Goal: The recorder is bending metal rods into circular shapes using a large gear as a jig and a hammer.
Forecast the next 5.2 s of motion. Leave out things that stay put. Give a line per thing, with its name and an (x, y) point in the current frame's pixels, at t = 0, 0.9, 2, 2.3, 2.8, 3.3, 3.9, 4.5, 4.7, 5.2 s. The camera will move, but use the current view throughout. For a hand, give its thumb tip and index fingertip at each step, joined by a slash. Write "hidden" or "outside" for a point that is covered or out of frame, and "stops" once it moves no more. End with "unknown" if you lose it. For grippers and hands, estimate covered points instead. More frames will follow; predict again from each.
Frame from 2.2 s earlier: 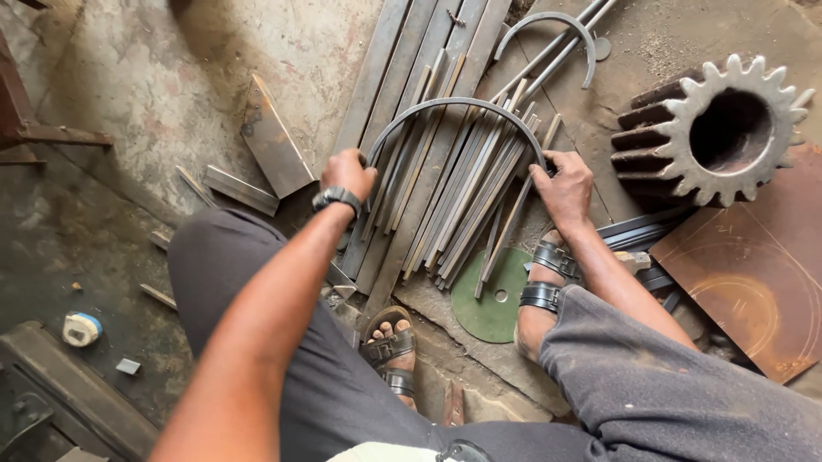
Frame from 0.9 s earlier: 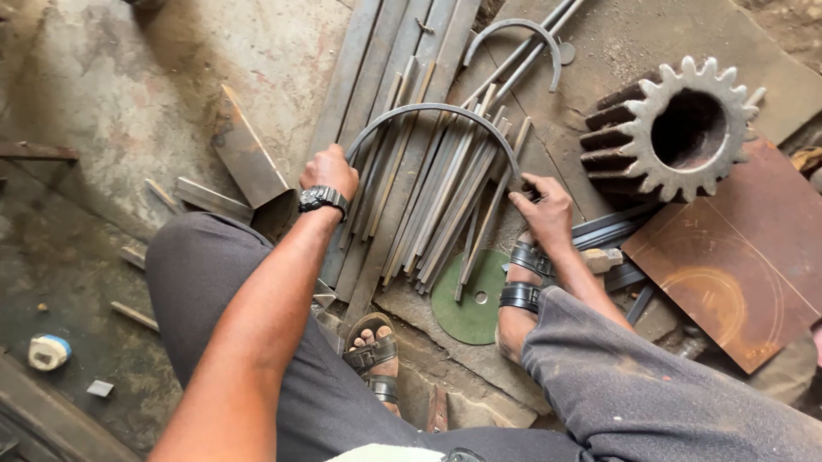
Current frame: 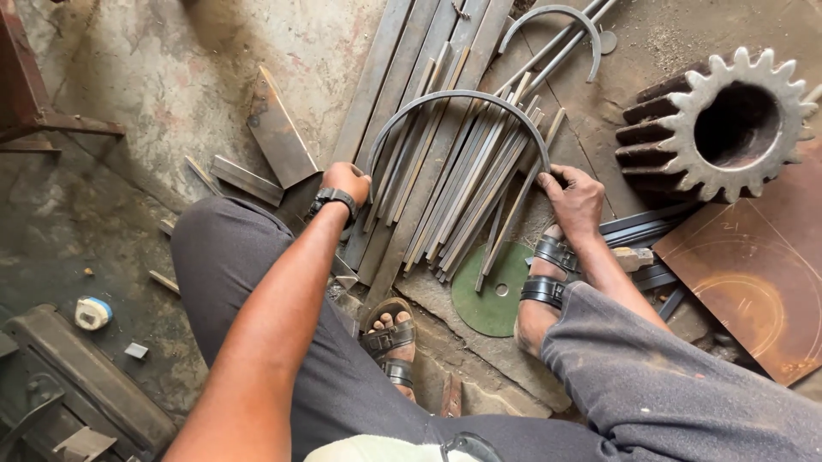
large curved steel bar: (460, 92) (491, 109) (488, 99) (538, 92) (759, 137) (791, 151) (757, 145) (750, 146) (741, 139) (757, 130)
wooden-handled hammer: (632, 261) (632, 261) (632, 261) (632, 261) (632, 261) (679, 322) hidden hidden outside (711, 287)
left hand: (370, 178)/(361, 177) (468, 102)/(475, 101) (414, 118)/(411, 115) (451, 105)/(451, 97) (677, 40)/(681, 34) (719, 17)/(708, 75) (701, 12)/(691, 73) (704, 12)/(685, 77) (702, 16)/(685, 78) (647, 111)/(643, 131)
right hand: (542, 176)/(551, 165) (544, 180)/(555, 166) (550, 174)/(564, 165) (605, 170)/(616, 163) outside (619, 329)/(647, 318) outside outside (767, 235)/(744, 252) (633, 310)/(647, 316)

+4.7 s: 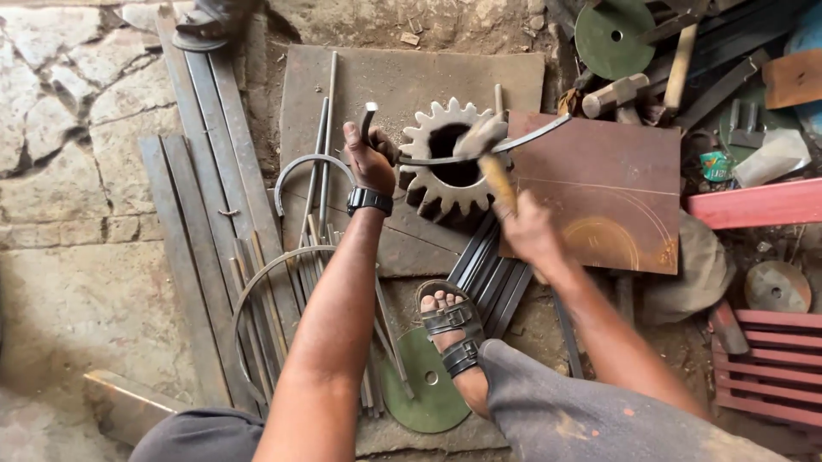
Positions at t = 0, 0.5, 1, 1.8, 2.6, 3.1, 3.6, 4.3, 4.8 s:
large curved steel bar: (439, 160) (439, 152) (407, 177) (231, 286) (245, 274) (246, 272) (276, 261) (273, 266) (240, 288)
wooden-handled hammer: (495, 173) (491, 275) (328, 343) stops
left hand: (344, 127)/(379, 154) (374, 190)/(386, 200) (340, 257)/(352, 269) (213, 365)/(200, 360) (218, 303)/(218, 294) (221, 303)/(222, 296) (243, 281)/(246, 275) (240, 283)/(247, 278) (207, 351)/(206, 343)
right hand: (507, 197)/(514, 211) (504, 299)/(519, 292) (479, 211)/(499, 179) (318, 268)/(312, 256) (302, 262)/(294, 250) (300, 261)/(295, 250) (351, 284)/(348, 268) (350, 287)/(347, 272) (342, 289)/(338, 274)

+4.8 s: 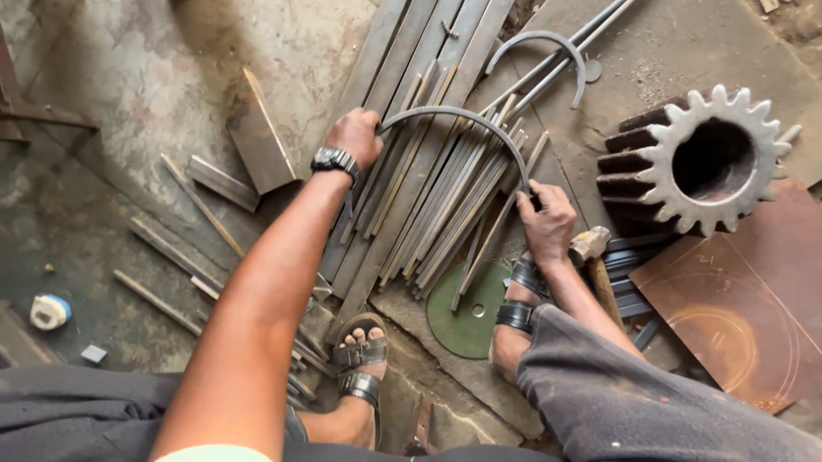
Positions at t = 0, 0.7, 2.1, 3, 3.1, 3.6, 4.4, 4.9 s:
large curved steel bar: (447, 110) (438, 111) (436, 109) (679, 90) (718, 119) (759, 190) (734, 190) (726, 180)
wooden-handled hammer: (597, 272) (597, 272) (597, 272) (597, 272) (597, 272) (597, 272) outside outside
left hand: (371, 134)/(375, 127) (385, 122)/(391, 113) (372, 134)/(376, 127) (557, 107)/(547, 100) (595, 120)/(585, 113) (618, 164)/(607, 182) (615, 157)/(590, 180) (609, 156)/(580, 178)
right hand: (520, 195)/(532, 179) (503, 157)/(516, 130) (500, 157)/(510, 141) (707, 192)/(728, 184) (727, 219)/(750, 213) (675, 314)/(702, 313) (788, 351)/outside (791, 262)/outside

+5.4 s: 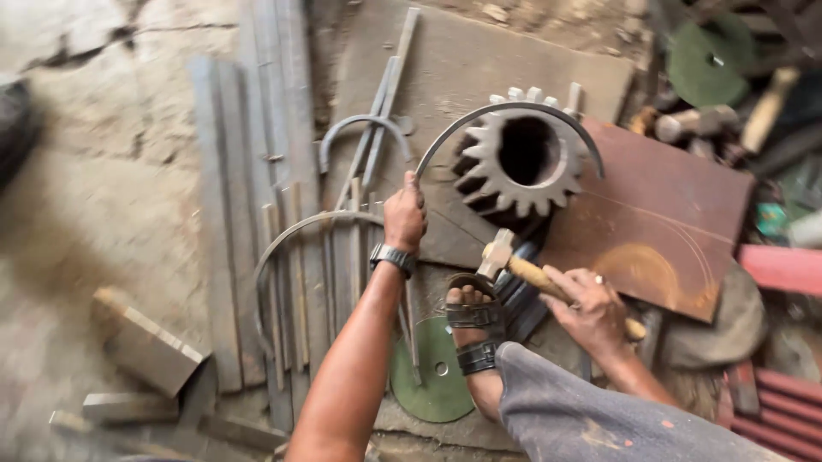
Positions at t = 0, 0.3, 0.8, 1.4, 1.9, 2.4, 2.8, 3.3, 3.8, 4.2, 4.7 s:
large curved steel bar: (511, 105) (361, 143) (273, 220) (276, 221) (280, 218) (286, 216) (283, 211) (296, 203) (275, 216) stops
wooden-handled hammer: (539, 277) (472, 239) stops
left hand: (407, 173)/(417, 208) (279, 237)/(296, 267) (246, 307)/(233, 309) (251, 307)/(240, 305) (246, 268)/(243, 262) (247, 265)/(249, 260) (249, 279)/(242, 270) (247, 291)/(241, 285) (251, 302)/(244, 298) (251, 302)/(245, 294) (250, 295)/(241, 287)
right hand: (547, 294)/(551, 267) (466, 206)/(480, 173) (371, 219)/(365, 202) (374, 223)/(365, 205) (349, 209)/(345, 197) (347, 208)/(344, 198) (360, 205)/(363, 197) (391, 228)/(393, 218) (383, 228)/(385, 215) (385, 227)/(387, 216) (369, 218)/(374, 198)

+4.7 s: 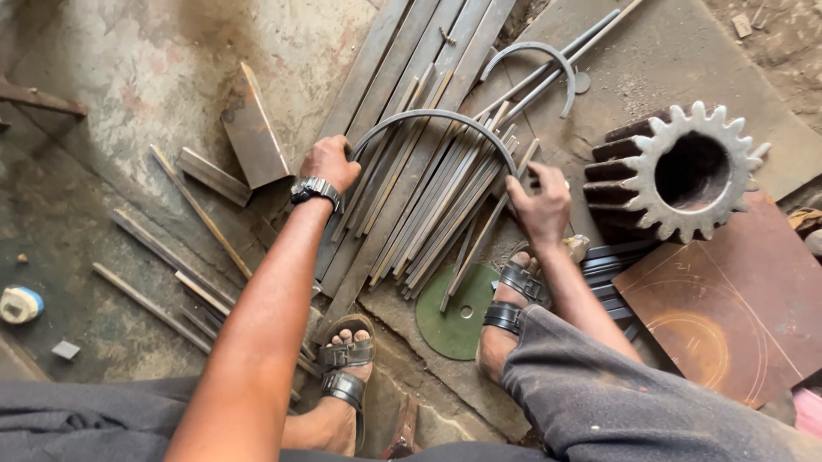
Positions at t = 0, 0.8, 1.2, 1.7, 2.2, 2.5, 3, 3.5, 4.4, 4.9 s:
large curved steel bar: (434, 112) (427, 115) (419, 115) (415, 118) (418, 118) (434, 110) (534, 165) (588, 202) (596, 205) (601, 215)
wooden-handled hammer: (577, 249) (577, 249) (577, 249) (577, 249) (577, 249) (577, 249) (577, 249) (567, 333) (704, 390) (741, 279)
left hand: (352, 163)/(348, 151) (359, 145)/(360, 138) (343, 178)/(337, 167) (328, 190)/(334, 180) (323, 193)/(332, 182) (328, 155)/(347, 142) (495, 186)/(499, 226) (569, 208)/(570, 240) (586, 209)/(593, 239) (590, 219)/(595, 253)
right hand: (509, 178)/(527, 164) (492, 151)/(498, 143) (505, 170)/(512, 162) (504, 196)/(516, 184) (507, 193)/(517, 183) (516, 205)/(519, 199) (547, 312)/(541, 301) (573, 376)/(596, 362) (683, 437)/(689, 415) outside

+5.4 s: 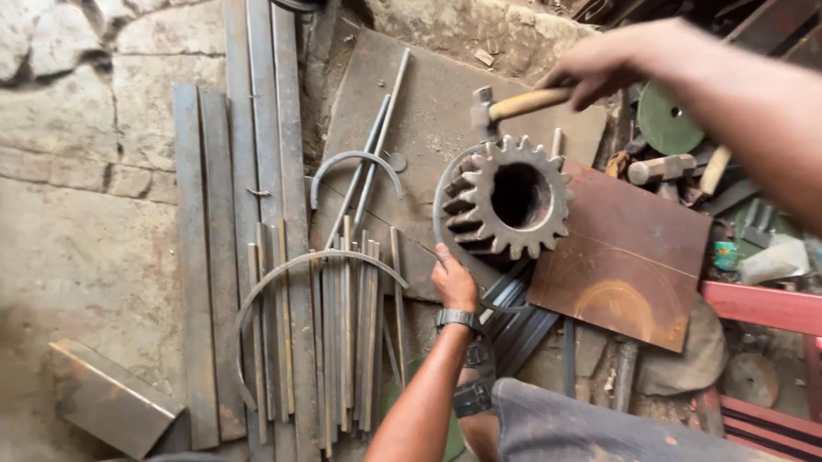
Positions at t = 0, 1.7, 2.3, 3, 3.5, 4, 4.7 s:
large curved steel bar: (438, 234) (423, 228) (395, 229) (274, 320) (279, 281) (256, 286) (258, 287)
wooden-handled hammer: (520, 104) hidden (593, 146) (484, 306) (459, 333) stops
left hand: (437, 246)/(462, 272) (417, 244)/(439, 269) (388, 246)/(412, 270) (277, 327)/(323, 355) (258, 386)/(268, 380) (252, 386)/(237, 387) (256, 397)/(246, 394)
right hand: (575, 110)/(561, 98) (594, 31)/(595, 26) (649, 198)/(632, 160) (414, 351)/(394, 340) (385, 269)/(385, 277) (356, 267)/(350, 249) (358, 266)/(351, 253)

